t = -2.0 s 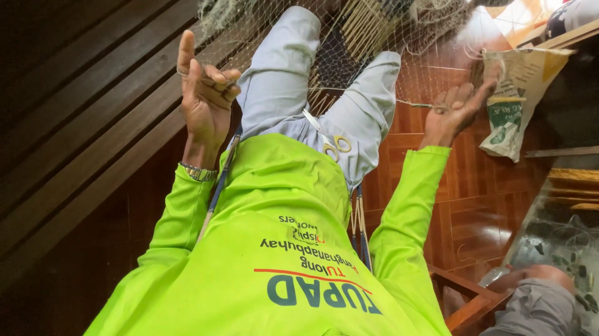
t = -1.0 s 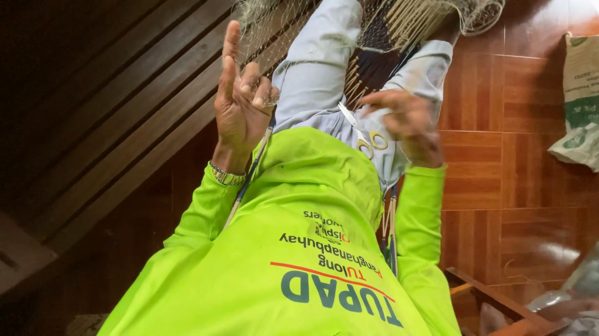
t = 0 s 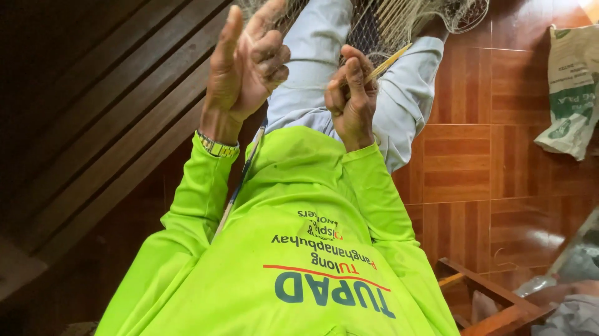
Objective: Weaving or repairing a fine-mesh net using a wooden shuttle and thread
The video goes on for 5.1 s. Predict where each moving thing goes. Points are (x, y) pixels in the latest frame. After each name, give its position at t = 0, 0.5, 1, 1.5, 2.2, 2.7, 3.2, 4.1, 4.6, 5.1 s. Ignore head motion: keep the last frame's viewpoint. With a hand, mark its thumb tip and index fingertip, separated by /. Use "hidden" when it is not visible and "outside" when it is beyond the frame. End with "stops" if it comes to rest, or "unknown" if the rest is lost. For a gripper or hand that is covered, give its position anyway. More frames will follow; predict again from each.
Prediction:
fine-mesh fishing net: (374, 28) (368, 28) (365, 33) (367, 38) (360, 49) (271, 44) (278, 42) (261, 39) (260, 39) (254, 27)
yellow wooden netting shuttle: (387, 63) (396, 64) (397, 65) (395, 65) (391, 66) (360, 92) (356, 132) (435, 133) (405, 123) (396, 118)
scissors with pale yellow handles: (354, 131) (354, 131) (354, 131) (354, 131) (354, 131) (354, 131) (349, 124) (394, 147) (348, 123) (337, 116)
left hand: (237, 16)/(282, 4) (286, 51)/(271, 59) (291, 46)/(280, 62) (296, 54)/(319, 52) (301, 53)/(299, 70) (294, 56)/(295, 73) (300, 50)/(289, 72) (282, 45)/(323, 57) (287, 52)/(322, 66) (288, 55)/(325, 61)
right hand: (354, 64)/(345, 48) (363, 66)/(354, 50) (366, 66)/(355, 53) (364, 69)/(353, 57) (365, 73)/(352, 68) (343, 116)/(349, 100) (357, 143)/(360, 132) (393, 154)/(397, 129) (356, 150)/(351, 121) (347, 140)/(342, 113)

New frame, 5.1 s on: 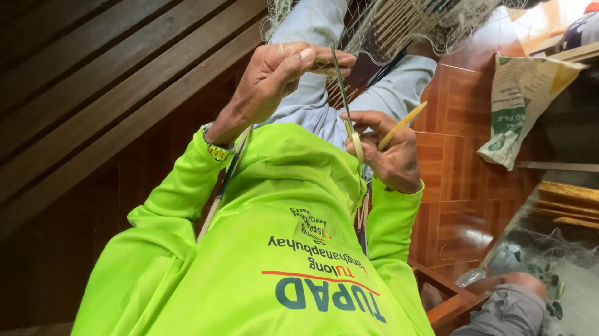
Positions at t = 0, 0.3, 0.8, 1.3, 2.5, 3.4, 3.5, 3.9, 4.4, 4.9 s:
fine-mesh fishing net: (281, 19) (278, 16) (283, 7) (282, 10) (273, 11) (279, 23) (280, 23) (294, 24) (291, 27) (281, 21)
yellow wooden netting shuttle: (402, 126) (401, 129) (404, 125) (404, 125) (397, 132) (412, 119) (414, 118) (415, 114) (414, 116) (391, 133)
scissors with pale yellow handles: (349, 119) (350, 118) (352, 109) (352, 108) (351, 116) (361, 114) (362, 115) (364, 114) (363, 115) (348, 126)
left hand: (315, 53)/(346, 63) (315, 53)/(347, 62) (315, 57)/(349, 61) (316, 56)/(350, 61) (300, 47)/(331, 51) (309, 54)/(337, 63) (311, 53)/(338, 64) (312, 51)/(337, 63) (308, 46)/(334, 60) (295, 35)/(322, 52)
right hand: (354, 144)/(347, 116) (348, 140)/(354, 111) (353, 131)/(356, 104) (353, 129)/(355, 106) (344, 139)/(350, 112) (365, 137)/(359, 114) (366, 137)/(360, 115) (366, 134)/(360, 112) (363, 136)/(359, 115) (349, 147)/(348, 124)

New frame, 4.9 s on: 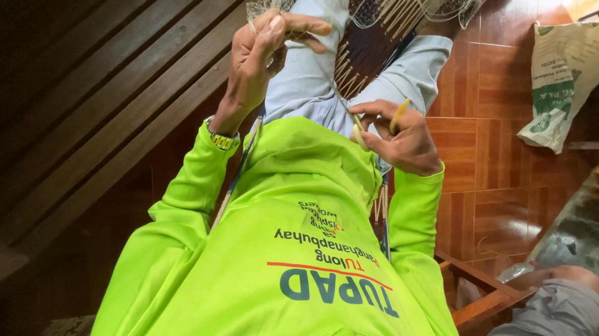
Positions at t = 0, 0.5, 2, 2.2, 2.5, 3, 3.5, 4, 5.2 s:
fine-mesh fishing net: (266, 9) outside outside outside outside outside outside outside (281, 6)
yellow wooden netting shuttle: (399, 116) (344, 110) hidden hidden outside (418, 16) (433, 15) (427, 20) (401, 35)
scissors with pale yellow handles: (350, 112) (332, 119) (338, 123) stops
left hand: (281, 21)/(313, 37) (300, 9)/(293, 44) (306, 24)/(293, 57) (303, 26)/(296, 56) (304, 25)/(297, 59) (313, 28)/(310, 60) (310, 24)/(337, 37) (299, 20)/(318, 30) (292, 16)/(312, 25)
right hand: (355, 134)/(352, 110) (341, 135)/(343, 122) unknown

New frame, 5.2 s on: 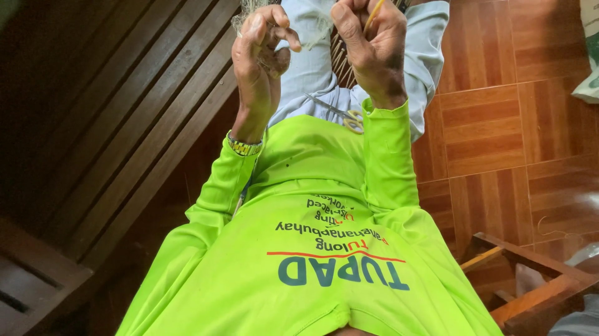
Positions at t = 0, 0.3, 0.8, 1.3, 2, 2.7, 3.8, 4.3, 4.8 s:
fine-mesh fishing net: (249, 13) (240, 25) (251, 14) (254, 5) (241, 4) (238, 6) (239, 1) stops
yellow wooden netting shuttle: (374, 14) (368, 23) (367, 15) (374, 2) outside (324, 21) (334, 27) (329, 17) (329, 10)
left hand: (261, 21)/(284, 24) (257, 20)/(280, 28) (261, 20)/(278, 42) (268, 28)/(282, 49) (264, 30)/(295, 22) (263, 31)/(294, 25) stops
right hand: (335, 5)/(342, 26) (333, 8)/(369, 46) (328, 8)/(334, 23) (329, 9)/(332, 20) (345, 15)/(330, 24) (340, 27)/(342, 28) (347, 28)/(350, 32) (346, 18)/(348, 24) (347, 17)/(346, 18)

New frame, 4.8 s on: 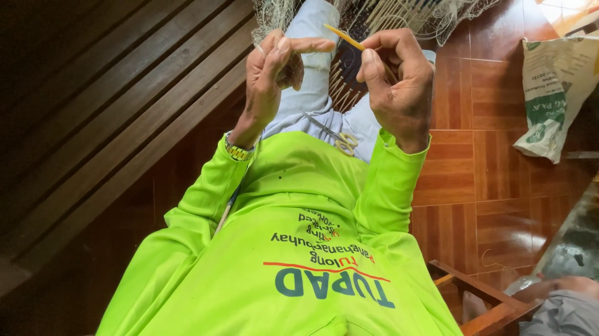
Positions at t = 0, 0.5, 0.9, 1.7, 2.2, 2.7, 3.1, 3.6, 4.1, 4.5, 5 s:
fine-mesh fishing net: (273, 15) (273, 15) (273, 16) (274, 14) (284, 7) outside (301, 3) (483, 17) (376, 24) (370, 14) (433, 27)
yellow wooden netting shuttle: (352, 41) (349, 41) (349, 42) (343, 40) (332, 24) (343, 15) (363, 9) (386, 10) outside hidden hidden
left hand: (288, 42)/(319, 49) (287, 42)/(318, 50) (287, 41)/(322, 44) (281, 39)/(318, 43) (295, 29)/(325, 49) (320, 31)/(322, 34) (271, 33)/(270, 39) (369, 5)/(344, 11) outside/(317, 3) outside/(313, 9) outside/(323, 19)
right hand: (367, 50)/(365, 51) (368, 53)/(364, 48) (367, 52)/(362, 49) (359, 51)/(355, 47) (355, 33)/(353, 22) (362, 15)/(353, 8) (394, 12)/(384, 3) (366, 10)/(361, 5) (381, 4)/(381, 18) (400, 15)/(388, 19) (357, 45)/(331, 37)

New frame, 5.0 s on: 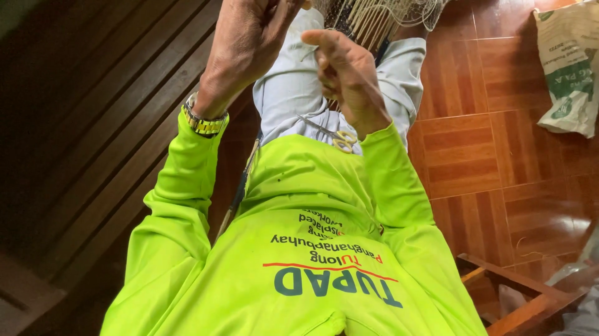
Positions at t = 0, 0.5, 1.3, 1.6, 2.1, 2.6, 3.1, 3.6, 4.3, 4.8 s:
yellow wooden netting shuttle: hidden hidden (302, 27) (296, 55) (267, 45) (274, 45) (268, 45) (266, 43) (263, 47) (285, 69)
left hand: outside/(291, 22) outside/(256, 21) (288, 43)/(302, 30) (295, 63)/(298, 62) (309, 46)/(314, 38) (311, 37)/(317, 45) (303, 31)/(300, 52) (301, 29)/(289, 57) (287, 35)/(281, 48) (305, 61)/(314, 46)
right hand: (328, 42)/(306, 38) (370, 51)/(367, 59) (354, 58)/(353, 61) (331, 42)/(331, 43) (325, 52)/(324, 55) (337, 59)/(336, 64) (348, 59)/(345, 61) (356, 60)/(352, 61) (346, 63)/(348, 64) (314, 75)/(313, 77)

